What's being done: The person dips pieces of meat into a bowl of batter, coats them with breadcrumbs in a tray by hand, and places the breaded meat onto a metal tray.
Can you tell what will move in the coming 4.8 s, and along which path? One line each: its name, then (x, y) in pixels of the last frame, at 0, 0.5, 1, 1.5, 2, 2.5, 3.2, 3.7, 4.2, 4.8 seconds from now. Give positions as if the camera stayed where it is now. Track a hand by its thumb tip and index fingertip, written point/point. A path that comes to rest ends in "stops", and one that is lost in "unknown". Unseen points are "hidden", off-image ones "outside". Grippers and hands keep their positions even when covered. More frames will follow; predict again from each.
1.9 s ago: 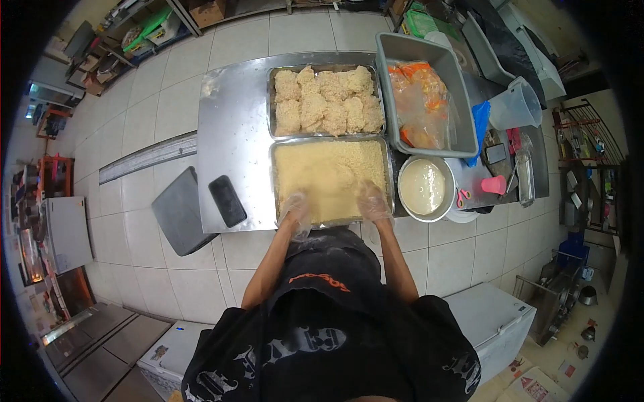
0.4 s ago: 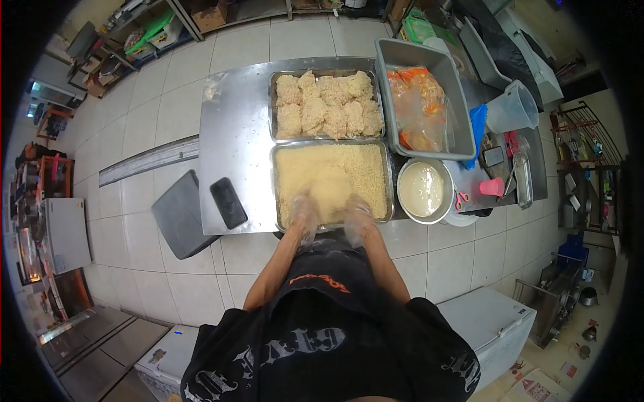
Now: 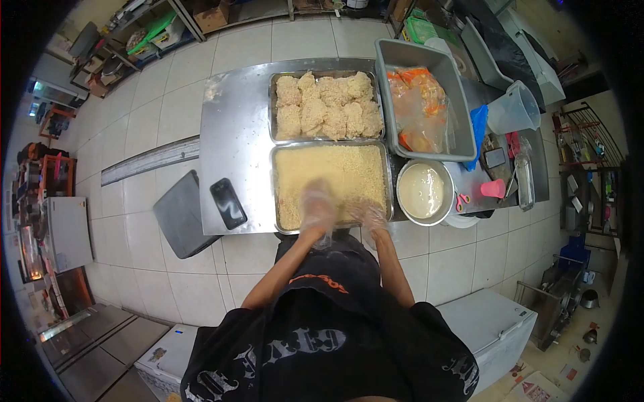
chicken piece: hidden (366, 188) (355, 181) (357, 169) (348, 149) (371, 121) (371, 121) (371, 121) hidden hidden
chicken piece: hidden hidden hidden hidden hidden hidden hidden (438, 141) (422, 179) (422, 197)
left hand: (326, 198)/(318, 179) (339, 192)/(339, 172) (319, 194)/(320, 172) (288, 207)/(287, 184) (280, 204)/(278, 178) (339, 215)/(339, 188) (356, 214)/(360, 196) (419, 180)/(412, 151) (422, 183)/(416, 165) (416, 192)/(411, 184)
right hand: (356, 202)/(353, 205) (359, 187)/(363, 188) (340, 184)/(349, 181) (340, 169)/(347, 162) (330, 148)/(335, 149) (421, 138)/(424, 136) (412, 133)/(416, 133) (446, 127)/(443, 129) (433, 176)/(437, 163) (433, 198)/(436, 185)

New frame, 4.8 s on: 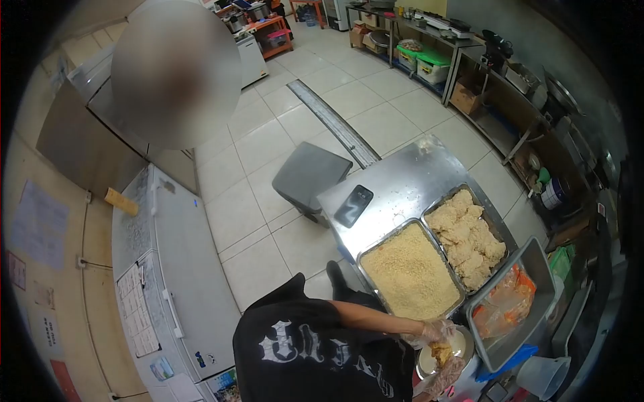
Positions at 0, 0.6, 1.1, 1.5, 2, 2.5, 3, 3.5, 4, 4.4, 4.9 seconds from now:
chicken piece: (442, 353) (445, 356) (449, 363) (449, 361) (454, 361) (459, 362) (464, 363) (472, 361) (449, 298) (427, 279) (433, 288)
left hand: (448, 342)/(451, 335) (442, 353)/(448, 346) (452, 348)/(456, 341) (454, 347)/(457, 342) (453, 341)/(457, 336) (456, 323)/(461, 322) (451, 290)/(452, 281) (437, 279)/(438, 267) (406, 264)/(413, 256) (396, 274)/(398, 274) (411, 269)/(414, 263)
right hand: (443, 363)/(454, 359) (442, 370)/(454, 365) (455, 342)/(465, 339) (458, 346)/(468, 344) (458, 332)/(467, 331) (455, 347)/(463, 349) (465, 372)/(466, 376) (476, 371)/(477, 376) (458, 317)/(457, 318) (414, 302)/(410, 304) (433, 296)/(442, 299)

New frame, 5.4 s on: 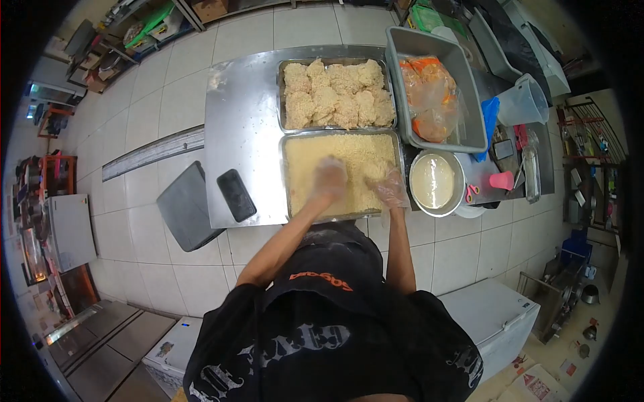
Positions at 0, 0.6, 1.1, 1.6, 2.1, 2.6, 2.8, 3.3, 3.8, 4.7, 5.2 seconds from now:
chicken piece: (374, 173) (375, 176) (376, 178) (361, 174) (366, 179) (369, 184) (370, 175) (347, 169) (372, 107) (381, 111) hidden
left hand: (337, 175)/(334, 171) (318, 195)/(318, 188) (339, 179)/(334, 159) (310, 193)/(317, 189) (319, 197)/(318, 191) (358, 187)/(357, 166) (340, 185)/(338, 164) (321, 189)/(314, 168) (308, 196)/(294, 171) (361, 200)/(363, 170) (384, 195)/(384, 169)
right hand: (368, 177)/(379, 162) (356, 202)/(358, 193) (371, 175)/(379, 167) (362, 190)/(369, 166) (353, 204)/(352, 194) (367, 187)/(367, 183) (368, 176)/(371, 169) (343, 177)/(347, 165) (363, 109)/(367, 107) (431, 124)/(432, 121) (434, 126)/(432, 118)

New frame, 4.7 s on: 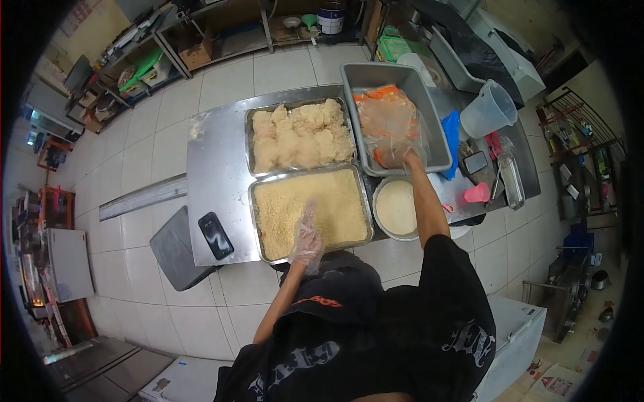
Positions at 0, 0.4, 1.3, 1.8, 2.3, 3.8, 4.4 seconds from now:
chicken piece: hidden hidden (405, 210) (411, 211) (420, 200) hidden (331, 218)
left hand: (319, 232)/(316, 203) (342, 225)/(339, 201) (399, 214)/(399, 206) (394, 213)/(393, 201) (318, 220)/(315, 210) (293, 220)/(285, 205) (293, 236)/(292, 227)
right hand: (392, 151)/(393, 148) (395, 153)/(393, 145) (418, 210)/(418, 207) (411, 214)/(415, 210) (432, 202)/(435, 198) (334, 208)/(341, 197) (325, 229)/(332, 209)

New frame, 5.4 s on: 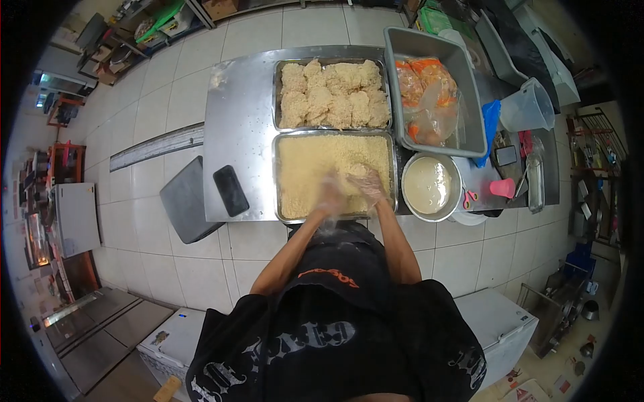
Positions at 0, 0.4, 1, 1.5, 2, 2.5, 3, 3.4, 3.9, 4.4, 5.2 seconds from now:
chicken piece: (357, 172) (360, 180) (364, 193) (371, 185) (358, 176) (359, 158) (357, 104) (384, 109) hidden hidden hidden
chicken piece: hidden hidden hidden hidden hidden hidden hidden hidden hidden (437, 162) (424, 193)
left hand: (341, 189)/(334, 173) (316, 198)/(315, 189) (328, 191)/(327, 173) (340, 183)/(341, 164) (324, 187)/(325, 167) (293, 197)/(283, 172) (279, 208)/(269, 179) (318, 201)/(320, 169) (369, 205)/(370, 190) (445, 180)/(433, 155) (420, 196)/(418, 182)
right hand: (349, 180)/(354, 166) (357, 205)/(359, 193) (365, 192)/(360, 191) (369, 185)/(368, 188) (357, 173)/(363, 165) (355, 162)/(360, 147) (358, 109)/(364, 103) (432, 132)/(434, 128) (420, 115)/(423, 113) (461, 173)/(460, 162) (435, 195)/(440, 193)

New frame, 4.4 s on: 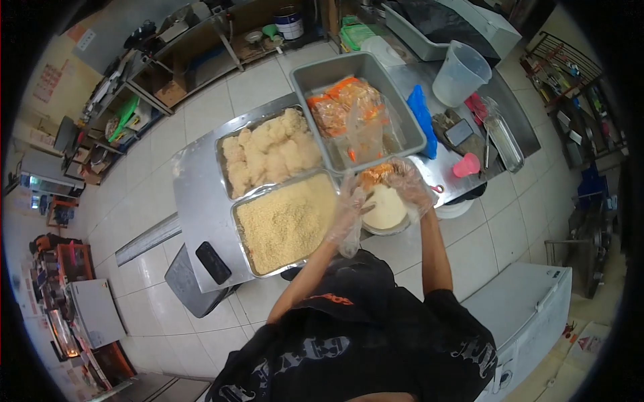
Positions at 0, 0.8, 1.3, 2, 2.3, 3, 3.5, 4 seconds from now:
chicken piece: (376, 176) (387, 207) (406, 197) (300, 214) (300, 214) (313, 212) (323, 211) (299, 219)
left hand: (363, 195)/(353, 174) (370, 215)/(364, 203) (307, 242)/(303, 230) (259, 252)/(252, 237) (279, 246)/(279, 239) (279, 229)/(270, 216) (264, 202)/(266, 194) (269, 235)/(264, 223)
right hand: (388, 179)/(383, 168) (391, 206)/(396, 202) (405, 197)/(410, 196) (328, 215)/(329, 211) (317, 234)/(315, 233) (302, 219)/(309, 199) (319, 223)/(319, 205) (299, 226)/(301, 209)

